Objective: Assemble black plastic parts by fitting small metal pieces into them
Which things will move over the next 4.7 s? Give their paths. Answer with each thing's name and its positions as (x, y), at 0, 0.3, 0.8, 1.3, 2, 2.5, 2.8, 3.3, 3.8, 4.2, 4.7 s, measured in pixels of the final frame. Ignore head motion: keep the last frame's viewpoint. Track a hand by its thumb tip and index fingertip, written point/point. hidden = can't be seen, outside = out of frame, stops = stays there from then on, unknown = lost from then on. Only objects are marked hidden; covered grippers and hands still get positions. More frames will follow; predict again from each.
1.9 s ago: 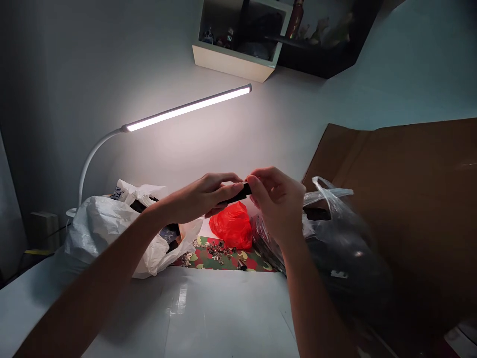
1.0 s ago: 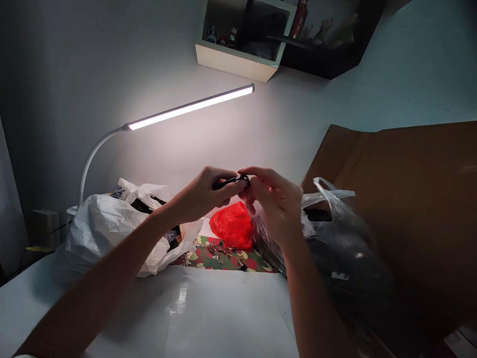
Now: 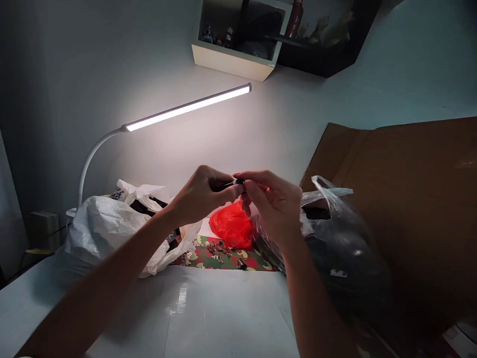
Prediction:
black plastic part: (230, 184) (230, 185) (227, 192) (230, 186) (203, 150) (197, 152) (201, 159) (227, 186) (227, 184) (221, 181) (227, 184)
small metal pin: hidden hidden hidden hidden hidden hidden hidden (232, 211) (233, 194) (237, 183) (239, 183)
left hand: (246, 194)/(233, 205) (244, 190)/(228, 204) (244, 199)/(219, 207) (243, 190)/(240, 181) (208, 156)/(217, 158) (203, 155)/(213, 165) (209, 159)/(213, 172) (224, 190)/(221, 202) (225, 189)/(219, 196) (223, 180)/(219, 187) (232, 184)/(225, 191)
right hand: (243, 182)/(234, 179) (244, 179)/(239, 180) (241, 187)/(243, 191) (240, 177)/(240, 181) (209, 269)/(199, 268) (209, 272)/(204, 271) (211, 262)/(211, 260) (228, 212)/(234, 209) (232, 194)/(239, 194) (235, 183)/(243, 184) (236, 183)/(244, 190)

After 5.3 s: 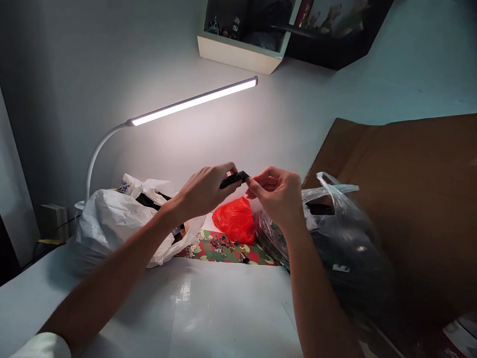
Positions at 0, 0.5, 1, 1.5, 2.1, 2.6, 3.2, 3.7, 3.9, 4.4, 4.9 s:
left hand: (241, 182)/(235, 185) (244, 182)/(238, 186) (248, 178)/(242, 188) (249, 180)/(243, 191) (254, 179)/(243, 188) (254, 178)/(240, 185) (259, 189)/(239, 185) (260, 187)/(241, 181) (259, 186)/(241, 180) (259, 190)/(239, 183) (260, 190)/(245, 183)
right hand: (242, 177)/(252, 186) (240, 174)/(256, 185) (245, 175)/(242, 173) (244, 183)/(241, 176) (246, 184)/(241, 174) (248, 184)/(241, 172) (253, 193)/(254, 181) (253, 181)/(256, 178) (253, 180)/(257, 177) (253, 183)/(255, 171) (256, 182)/(255, 177)

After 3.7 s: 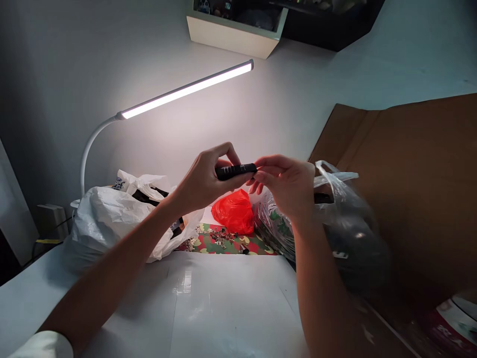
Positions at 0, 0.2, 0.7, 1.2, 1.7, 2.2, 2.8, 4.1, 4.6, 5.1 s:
black plastic part: (236, 171) (236, 170) (237, 173) (237, 173) (237, 174) (238, 175) (238, 175) (236, 173) (231, 169) (298, 166)
left hand: (255, 178)/(237, 173) (255, 176)/(236, 171) (255, 181)/(234, 174) (255, 181)/(241, 174) (263, 178)/(245, 179) (266, 182)/(245, 181) (265, 178)/(240, 179) (251, 177)/(230, 177) (248, 173)/(236, 172) (227, 156)/(225, 158)
right hand: (248, 171)/(252, 169) (248, 171)/(252, 168) (248, 174)/(250, 161) (251, 173)/(250, 168) (252, 173)/(250, 168) (253, 174)/(251, 168) (250, 175)/(250, 168) (246, 174)/(254, 172) (244, 168)/(249, 166) (311, 163)/(317, 162)

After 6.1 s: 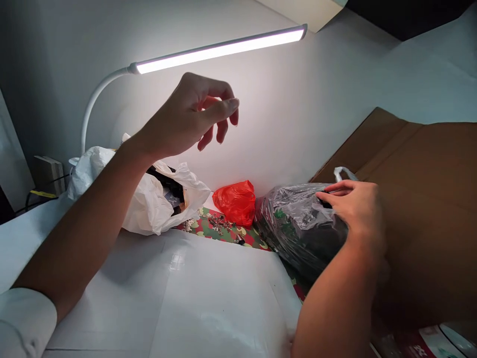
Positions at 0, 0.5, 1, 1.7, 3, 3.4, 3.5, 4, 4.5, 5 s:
black plastic part: hidden hidden hidden hidden hidden hidden hidden (156, 177) (199, 191) (247, 230)
black plastic part: hidden hidden hidden hidden hidden hidden hidden hidden (205, 209) (239, 239)
black plastic part: hidden hidden hidden hidden hidden hidden hidden hidden (206, 205) (257, 262)
left hand: (242, 109)/(233, 127) (227, 85)/(223, 114) (215, 72)/(211, 103) (200, 78)/(188, 117) (210, 83)/(200, 118) (195, 72)/(208, 110) (196, 71)/(209, 108) (192, 68)/(201, 105) (141, 18)/(178, 74) (200, 63)/(203, 106)
right hand: (318, 196)/(324, 193) (324, 167)/(323, 174) (174, 206)/(176, 222) (177, 225)/(156, 222) unknown

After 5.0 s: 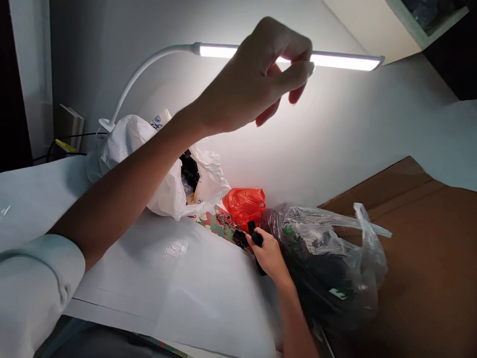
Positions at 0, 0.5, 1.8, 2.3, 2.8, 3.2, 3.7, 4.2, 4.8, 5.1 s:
black plastic part: (255, 234) (256, 241) (306, 195) (315, 120) (308, 123) (306, 128) (303, 133) (293, 136) (289, 142) (299, 136)
black plastic part: (261, 266) (256, 266) (275, 260) stops
left hand: (316, 60)/(293, 105) (316, 95)/(293, 126) (310, 195)/(282, 190) (334, 103)/(297, 121) (326, 110)/(298, 123) (326, 118)/(289, 131) (317, 117)/(284, 139) (317, 135)/(301, 130) (313, 141)/(312, 131) (326, 128)/(321, 132)
right hand: (246, 234)/(253, 243) (248, 236)/(248, 240) (281, 186)/(297, 173) (160, 241)/(177, 235) (173, 227)/(179, 225) (174, 225)/(179, 223) (176, 223)/(179, 220) (180, 234)/(176, 233) (193, 234)/(184, 236) (214, 217)/(211, 223)

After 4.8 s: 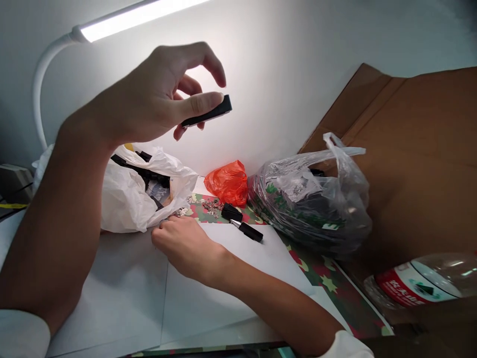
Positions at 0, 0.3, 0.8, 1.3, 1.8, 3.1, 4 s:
black plastic part: (208, 111) (212, 101) (244, 124) (243, 127) (244, 125) (244, 123) (232, 110)
thin metal strip: hidden hidden (266, 146) (260, 132) (257, 132) (252, 129) (233, 123)
left hand: (225, 101)/(227, 89) (227, 80)/(234, 86) (260, 96)/(270, 104) (271, 94)/(264, 110) (273, 95)/(265, 111) (272, 90)/(266, 105) (270, 100)/(272, 105)
right hand: (173, 242)/(164, 248) (179, 219)/(178, 227) (276, 131)/(277, 139) (271, 114)/(271, 122) (266, 116)/(268, 122) (262, 111)/(268, 117) (252, 123)/(229, 142)

